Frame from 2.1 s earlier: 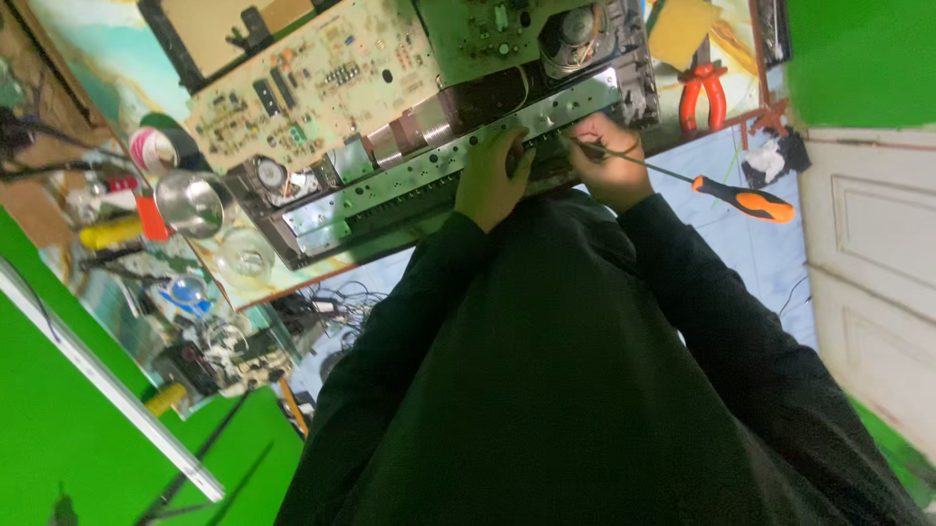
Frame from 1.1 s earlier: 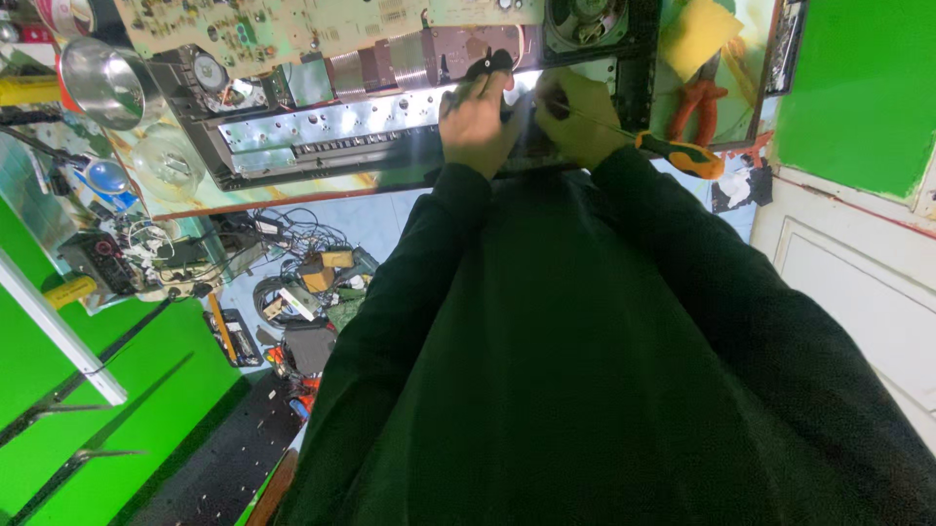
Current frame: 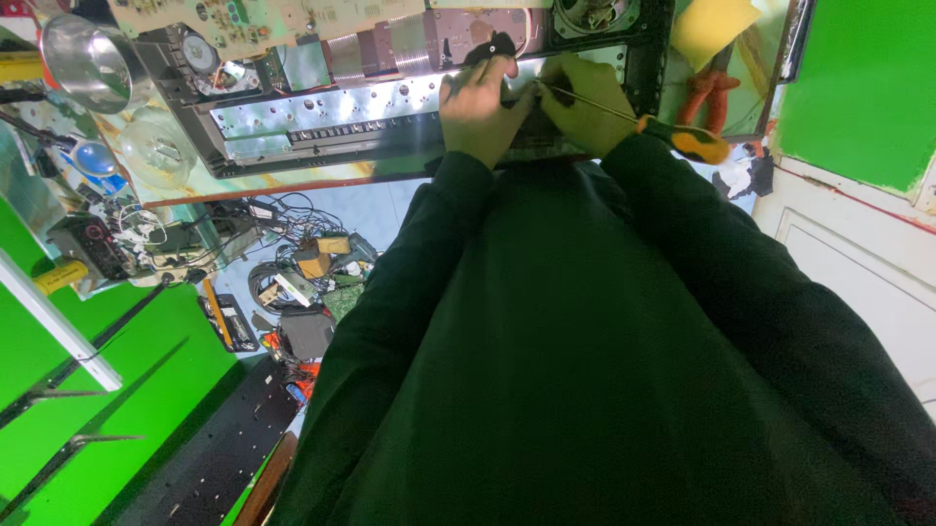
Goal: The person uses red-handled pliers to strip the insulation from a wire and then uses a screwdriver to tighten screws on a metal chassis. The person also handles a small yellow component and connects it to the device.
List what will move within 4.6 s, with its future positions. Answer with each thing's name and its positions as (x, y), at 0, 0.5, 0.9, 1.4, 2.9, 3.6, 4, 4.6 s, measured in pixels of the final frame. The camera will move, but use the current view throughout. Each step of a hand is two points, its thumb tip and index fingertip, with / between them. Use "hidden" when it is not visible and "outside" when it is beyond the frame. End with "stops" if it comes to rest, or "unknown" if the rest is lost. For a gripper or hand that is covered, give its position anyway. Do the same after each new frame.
orange and black screwdriver: (664, 130) (552, 71) (572, 125) (569, 116) (552, 93) (553, 89) (558, 76) (553, 91)
left hand: (530, 90)/(507, 76) (520, 102)/(523, 49) (551, 135)/(551, 121) (553, 121)/(554, 104) (532, 108)/(528, 90) (542, 110)/(536, 87) (534, 96)/(537, 83) (536, 105)/(541, 79)
right hand: (539, 92)/(545, 76) (542, 88)/(538, 76) (526, 114)/(516, 82) (565, 146)/(576, 91) (552, 116)/(553, 74) (553, 111)/(552, 75) (553, 93)/(554, 68) (534, 90)/(534, 45)

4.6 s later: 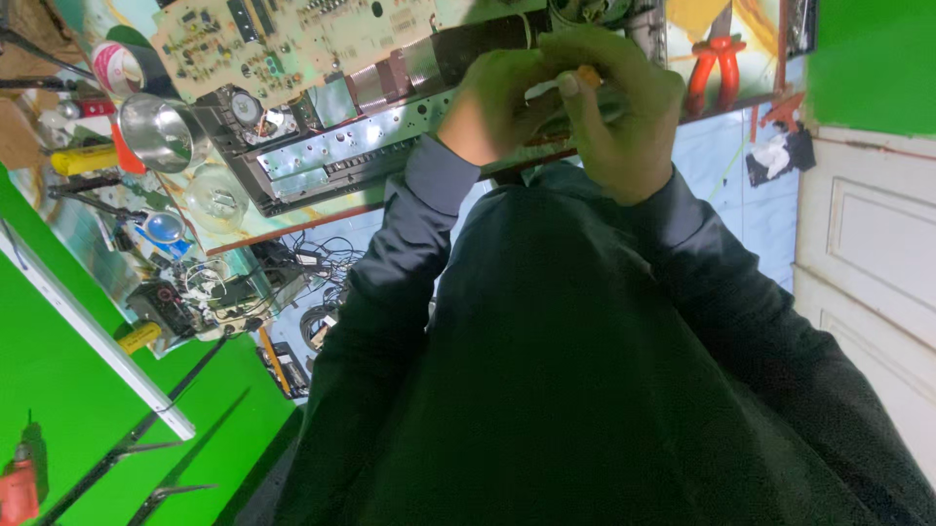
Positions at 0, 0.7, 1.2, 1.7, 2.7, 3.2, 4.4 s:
orange and black screwdriver: (585, 76) (561, 85) (563, 87) (555, 83) (564, 68) (587, 67) (581, 68)
left hand: (567, 97)/(569, 72) (562, 95)/(558, 72) (557, 97)/(565, 76) (566, 90)/(551, 73) (573, 93)/(544, 62) (568, 86)/(581, 53) (550, 77)/(561, 65)
right hand: (572, 72)/(567, 32) (562, 76)/(550, 62) (572, 82)/(557, 67) (563, 96)/(545, 84) (574, 95)/(547, 62) (581, 67)/(564, 41) (608, 62)/(589, 47)

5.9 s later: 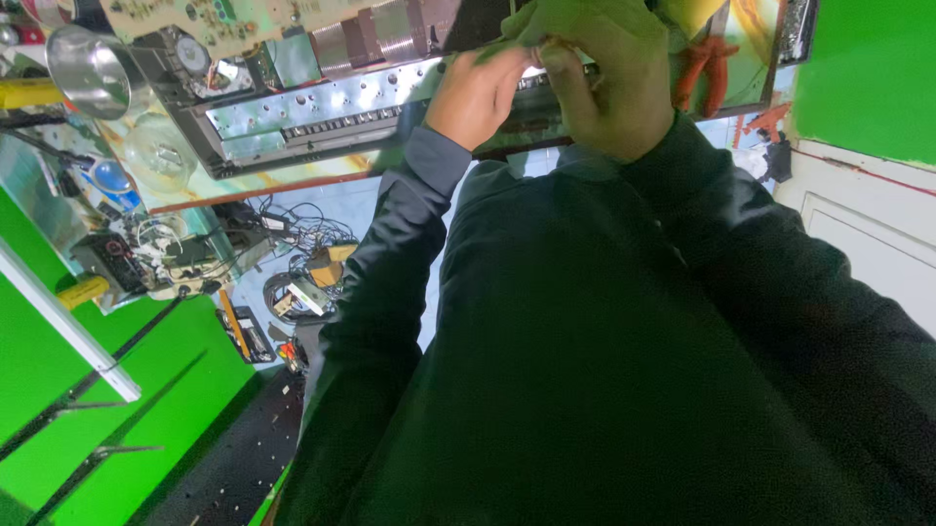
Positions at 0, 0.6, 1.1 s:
right hand: (555, 48)/(542, 45) (541, 64)/(519, 63) (548, 72)/(524, 62)

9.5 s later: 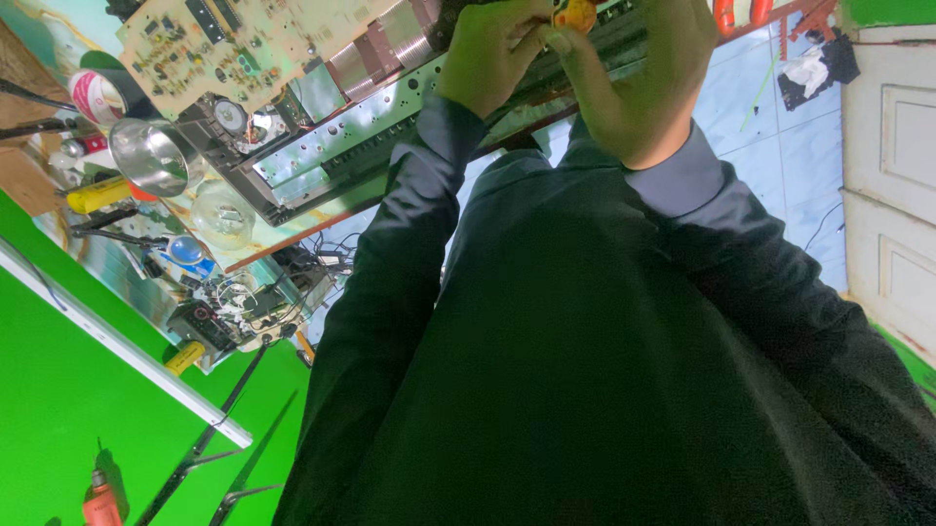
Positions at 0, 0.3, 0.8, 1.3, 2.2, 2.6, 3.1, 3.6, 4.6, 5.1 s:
orange and black screwdriver: (575, 16) (576, 15) (577, 24) (581, 24) (595, 10) (610, 7) outside (646, 2) (615, 4) (634, 13)
left hand: (551, 31)/(550, 10) (557, 32)/(558, 9) (574, 68)/(576, 7) (571, 52)/outside (591, 39)/outside (602, 34)/outside (623, 29)/outside (647, 20)/outside (626, 26)/(609, 12) (617, 39)/(612, 31)
right hand: (566, 33)/outside (562, 21)/outside (561, 33)/outside (563, 35)/outside (587, 9)/outside (603, 4)/outside outside (661, 13)/(637, 0) (636, 15)/(611, 10) (654, 21)/(626, 8)

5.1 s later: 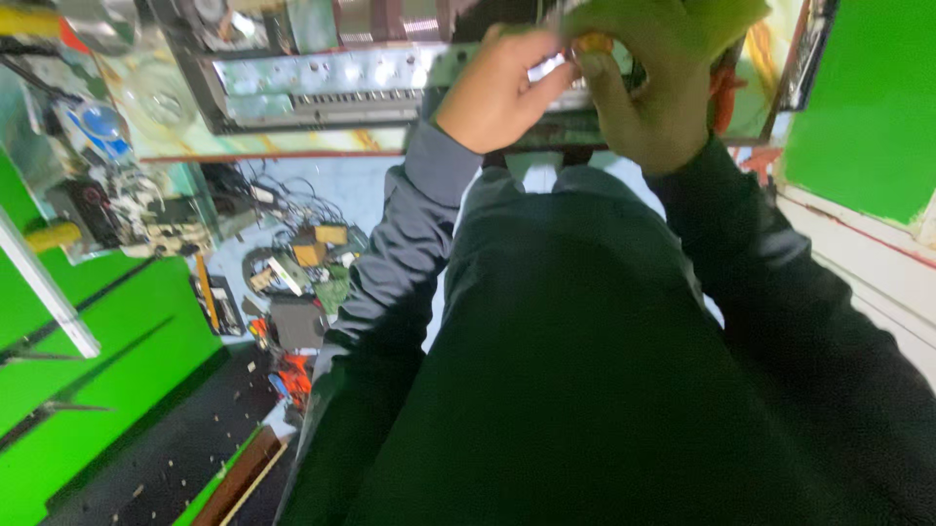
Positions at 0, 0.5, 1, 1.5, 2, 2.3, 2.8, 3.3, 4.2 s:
orange and black screwdriver: (592, 45) (598, 33) (582, 35) (573, 36) (563, 63) (571, 60) (573, 60) (575, 82) (545, 52)
left hand: (574, 67)/(574, 59) (563, 60)/(581, 32) (563, 59)/(574, 18) (565, 61)/(564, 30) (558, 76)/(575, 51) (552, 79)/(569, 55) (565, 78)/(577, 53) (555, 91)/(564, 67) (557, 65)/(537, 48)
right hand: (601, 56)/(583, 33) (589, 51)/(602, 32) (581, 54)/(577, 41) (575, 57)/(582, 35) (566, 71)/(561, 49) (578, 69)/(564, 44) (581, 76)/(561, 59) (579, 92)/(562, 77) (546, 61)/(528, 53)

